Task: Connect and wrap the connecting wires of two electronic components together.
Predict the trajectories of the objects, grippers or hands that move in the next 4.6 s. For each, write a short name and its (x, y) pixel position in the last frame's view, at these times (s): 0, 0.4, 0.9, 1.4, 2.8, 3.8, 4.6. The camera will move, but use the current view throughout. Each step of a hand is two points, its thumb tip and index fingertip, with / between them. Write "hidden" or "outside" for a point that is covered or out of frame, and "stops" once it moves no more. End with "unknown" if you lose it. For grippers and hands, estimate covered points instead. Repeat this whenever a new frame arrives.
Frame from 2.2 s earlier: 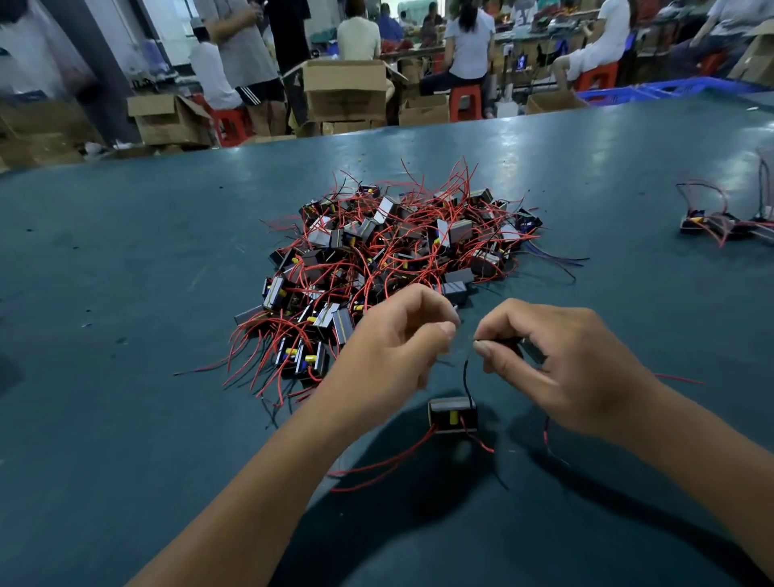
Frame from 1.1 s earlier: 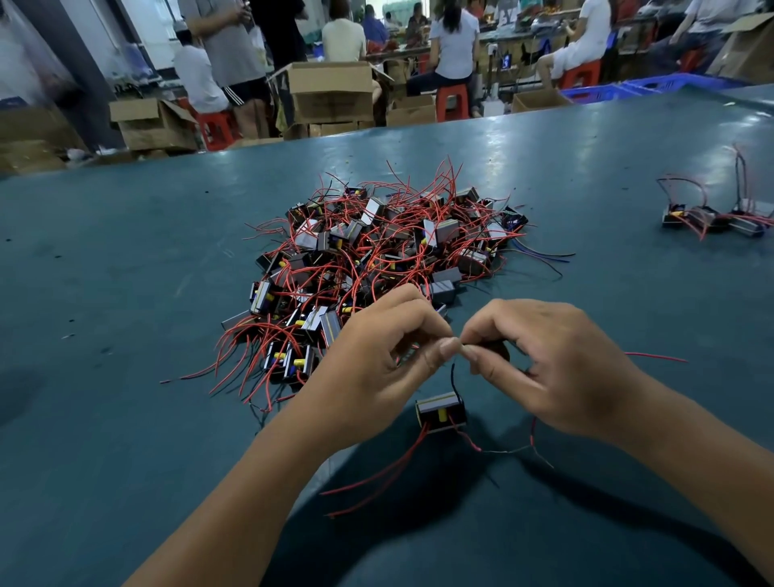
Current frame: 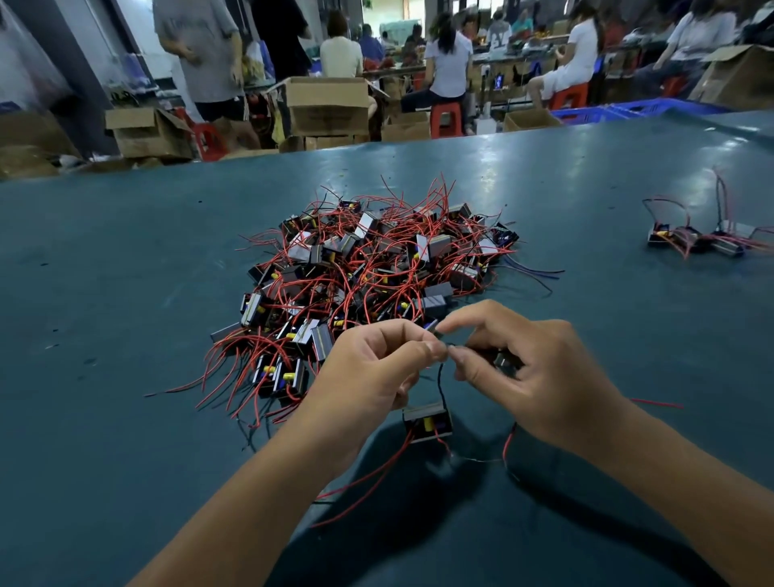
small black and silver electronic module with red and black wires: (427, 422) (427, 416) (407, 413) (401, 416) (418, 431) stops
small black and silver electronic module with red and black wires: (507, 362) (505, 348) (511, 392) (509, 394) (500, 400) (503, 408) (501, 410)
left hand: (442, 351)/(442, 362) (460, 359)/(461, 356) (433, 343)/(436, 362) (428, 343)/(431, 360) (445, 362)/(453, 336) (444, 356)/(437, 354) (450, 358)/(442, 366)
right hand: (448, 349)/(440, 329) (455, 334)/(465, 321) (460, 339)/(465, 344) (460, 337)/(465, 345) (449, 355)/(451, 364) (444, 375)/(453, 379) (452, 373)/(458, 379)

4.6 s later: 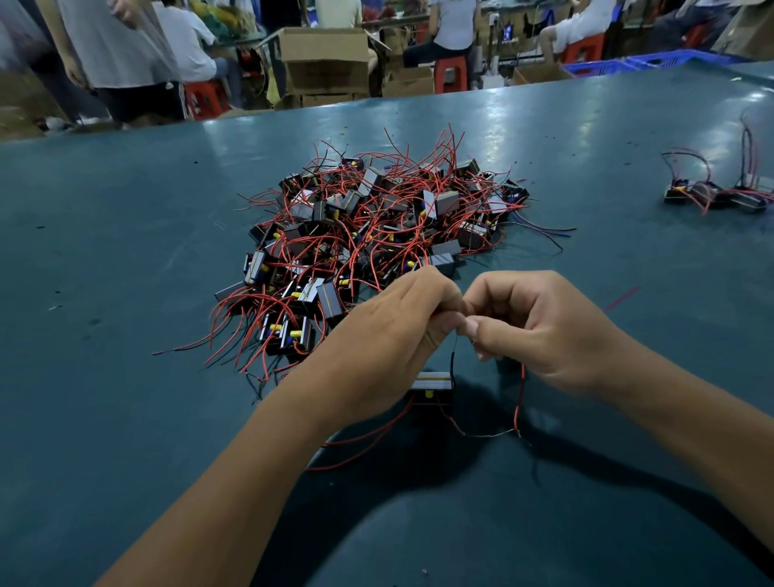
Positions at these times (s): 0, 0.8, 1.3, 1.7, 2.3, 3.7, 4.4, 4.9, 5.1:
small black and silver electronic module with red and black wires: (431, 387) (428, 386) (432, 385) (427, 381) (427, 382) (426, 389) (440, 316) (452, 318) (454, 319)
small black and silver electronic module with red and black wires: (510, 362) (500, 323) (484, 330) (510, 316) (510, 321) (533, 363) (505, 312) (486, 324) (491, 323)
left hand: (460, 311)/(451, 320) (447, 303)/(446, 332) (444, 318)/(439, 339) (438, 302)/(443, 291) (452, 302)/(443, 314) (400, 317)/(419, 300) (448, 311)/(452, 314) (465, 324)/(445, 311) (467, 323)/(443, 316)
right hand: (461, 326)/(467, 332) (458, 323)/(461, 329) (455, 324)/(455, 329) (462, 313)/(469, 321) (460, 316)/(464, 323) (527, 318)/(499, 302) (480, 298)/(495, 293) (457, 311)/(463, 306) (466, 314)/(473, 307)

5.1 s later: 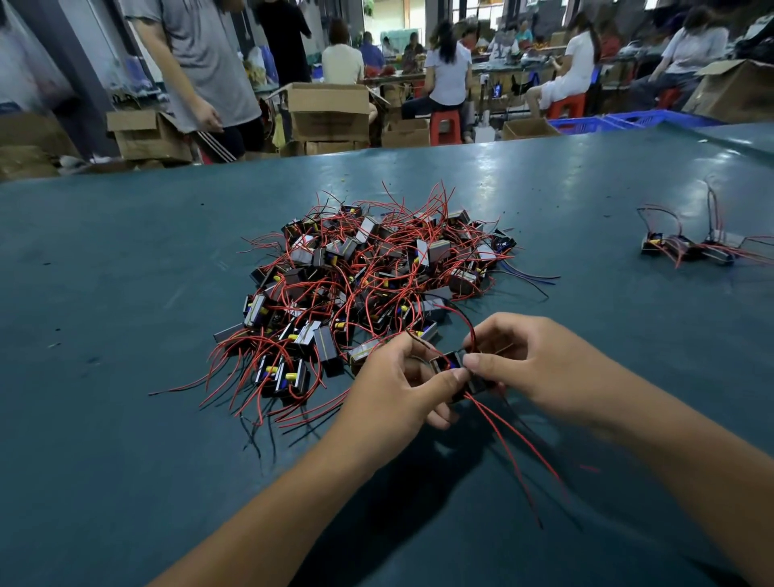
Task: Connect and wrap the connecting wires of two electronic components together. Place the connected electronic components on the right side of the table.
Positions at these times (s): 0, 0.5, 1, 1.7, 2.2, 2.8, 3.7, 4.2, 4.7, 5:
small black and silver electronic module with red and black wires: (446, 366) (452, 370) (517, 330) (677, 247) stops
small black and silver electronic module with red and black wires: (480, 370) (476, 360) (537, 328) (716, 232) stops
small black and silver electronic module with red and black wires: (426, 333) (426, 333) (426, 333) (426, 333) (426, 333) (452, 358) (461, 408) (430, 397) stops
left hand: (459, 368)/(436, 360) (457, 387)/(474, 367) (442, 377)/(449, 348) (435, 357)/(447, 348) (340, 305)/(349, 283) (311, 292)/(321, 263) (473, 390)/(460, 363) (444, 398)/(436, 368) (442, 400)/(435, 376) (442, 399)/(435, 375)
right hand: (458, 359)/(465, 352) (451, 393)/(457, 346) (507, 348)/(520, 330) (466, 306)/(476, 276) (442, 295)/(438, 289) (443, 363)/(458, 349) (512, 330)/(487, 312) (477, 327)/(479, 339) (438, 230)/(429, 232) (404, 252)/(416, 242)

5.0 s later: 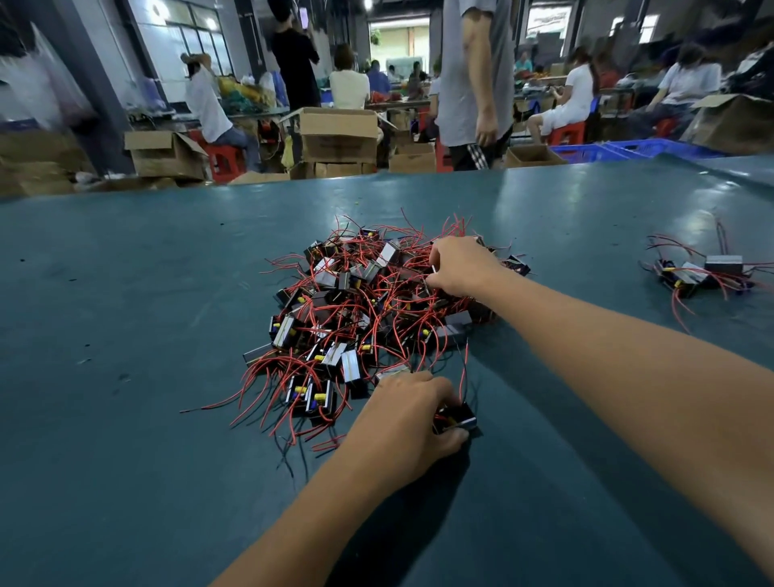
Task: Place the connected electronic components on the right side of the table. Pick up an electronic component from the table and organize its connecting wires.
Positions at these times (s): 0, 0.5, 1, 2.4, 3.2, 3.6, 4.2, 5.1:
small black and silver electronic module with red and black wires: (456, 420) (453, 419) (451, 419) (450, 421) (447, 438) (430, 450) (432, 452) (435, 441)
small black and silver electronic module with red and black wires: (433, 277) (461, 254) (568, 230) (547, 359) (554, 395) hidden hidden hidden
left hand: (472, 423)/(462, 399) (471, 424)/(460, 401) (470, 430)/(459, 404) (450, 270)/(446, 277) (448, 421)/(447, 425) (429, 437)/(435, 430) (433, 437)/(433, 434) (444, 431)/(449, 416)
right hand: (426, 277)/(437, 268) (456, 252)/(459, 241) (576, 214)/(575, 211) (540, 342)/(542, 343) (542, 320)/(521, 325) (457, 430)/(428, 391) (459, 439)/(448, 418) (484, 417)/(485, 417)

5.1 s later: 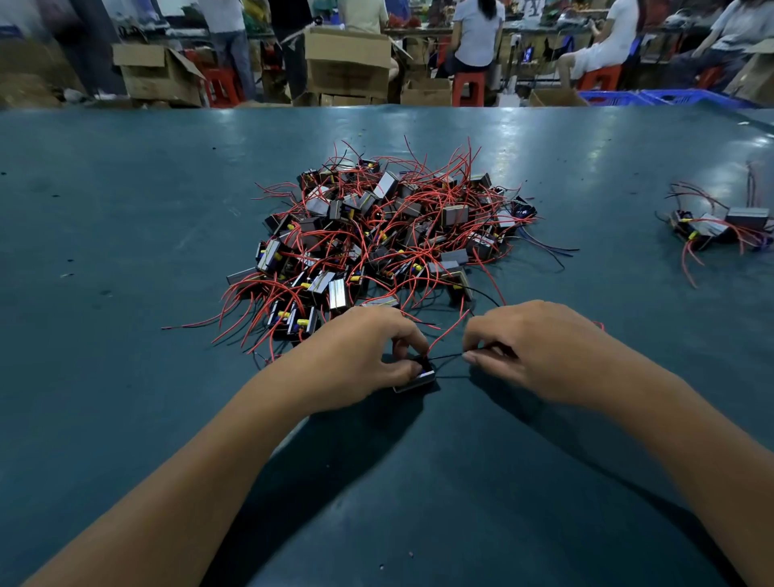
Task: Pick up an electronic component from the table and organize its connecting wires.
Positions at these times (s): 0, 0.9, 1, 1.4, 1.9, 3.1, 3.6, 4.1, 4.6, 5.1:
small black and silver electronic module with red and black wires: (414, 374) (421, 363) (422, 362) (425, 356) (424, 359) hidden (382, 382) (381, 381) (369, 378) (374, 380)
small black and silver electronic module with red and black wires: hidden (521, 337) (524, 339) (513, 345) (518, 349) (524, 320) (515, 329) (532, 332) (525, 340) (541, 342)
left hand: (422, 363)/(429, 350) (461, 348)/(453, 335) (474, 362)/(463, 349) (459, 355)/(451, 358) (456, 362)/(439, 369) (436, 356)/(431, 357) (429, 329)/(417, 350) (433, 351)/(426, 348) (345, 270)/(379, 271) (411, 351)/(417, 343)
right hand: (463, 352)/(465, 353) (487, 347)/(489, 354) (485, 352)/(482, 358) (484, 352)/(479, 348) (484, 361)/(493, 361) (484, 312)/(488, 317) (514, 319)/(507, 275) (519, 344)/(503, 307) (526, 328)/(512, 300) (446, 387)/(417, 341)

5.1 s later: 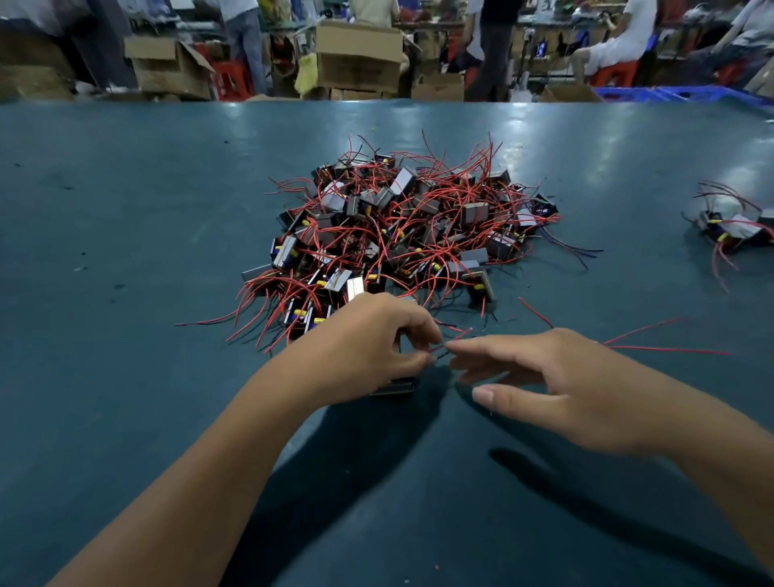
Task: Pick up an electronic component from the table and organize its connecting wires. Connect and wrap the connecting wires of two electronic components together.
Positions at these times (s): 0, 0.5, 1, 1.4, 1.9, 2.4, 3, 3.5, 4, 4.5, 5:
small black and silver electronic module with red and black wires: (394, 381) (392, 376) (394, 375) (406, 380) (401, 376) (403, 380) (405, 383) (405, 374) (410, 374) (421, 375) (433, 376)
small black and silver electronic module with red and black wires: (570, 346) (587, 348) (587, 348) (587, 348) (587, 348) (587, 348) (587, 348) (568, 340) (550, 333) (532, 325) (528, 331)
left hand: (432, 353)/(439, 345) (426, 333)/(423, 340) (413, 304)/(430, 306) (436, 339)/(439, 347) (410, 319)/(437, 324) (428, 358)/(446, 369) (440, 358)/(450, 359) (441, 348)/(451, 340) (444, 339)/(448, 338) (467, 335)/(445, 350) (456, 331)/(463, 328)
right hand: (472, 391)/(441, 343) (460, 380)/(436, 345) (448, 358)/(448, 363) (454, 344)/(451, 353) (458, 337)/(460, 345) (458, 331)/(460, 342) (663, 212)/(644, 221) (540, 300)/(549, 278) (520, 303)/(527, 299) (493, 318)/(488, 316) (482, 320)/(478, 327)

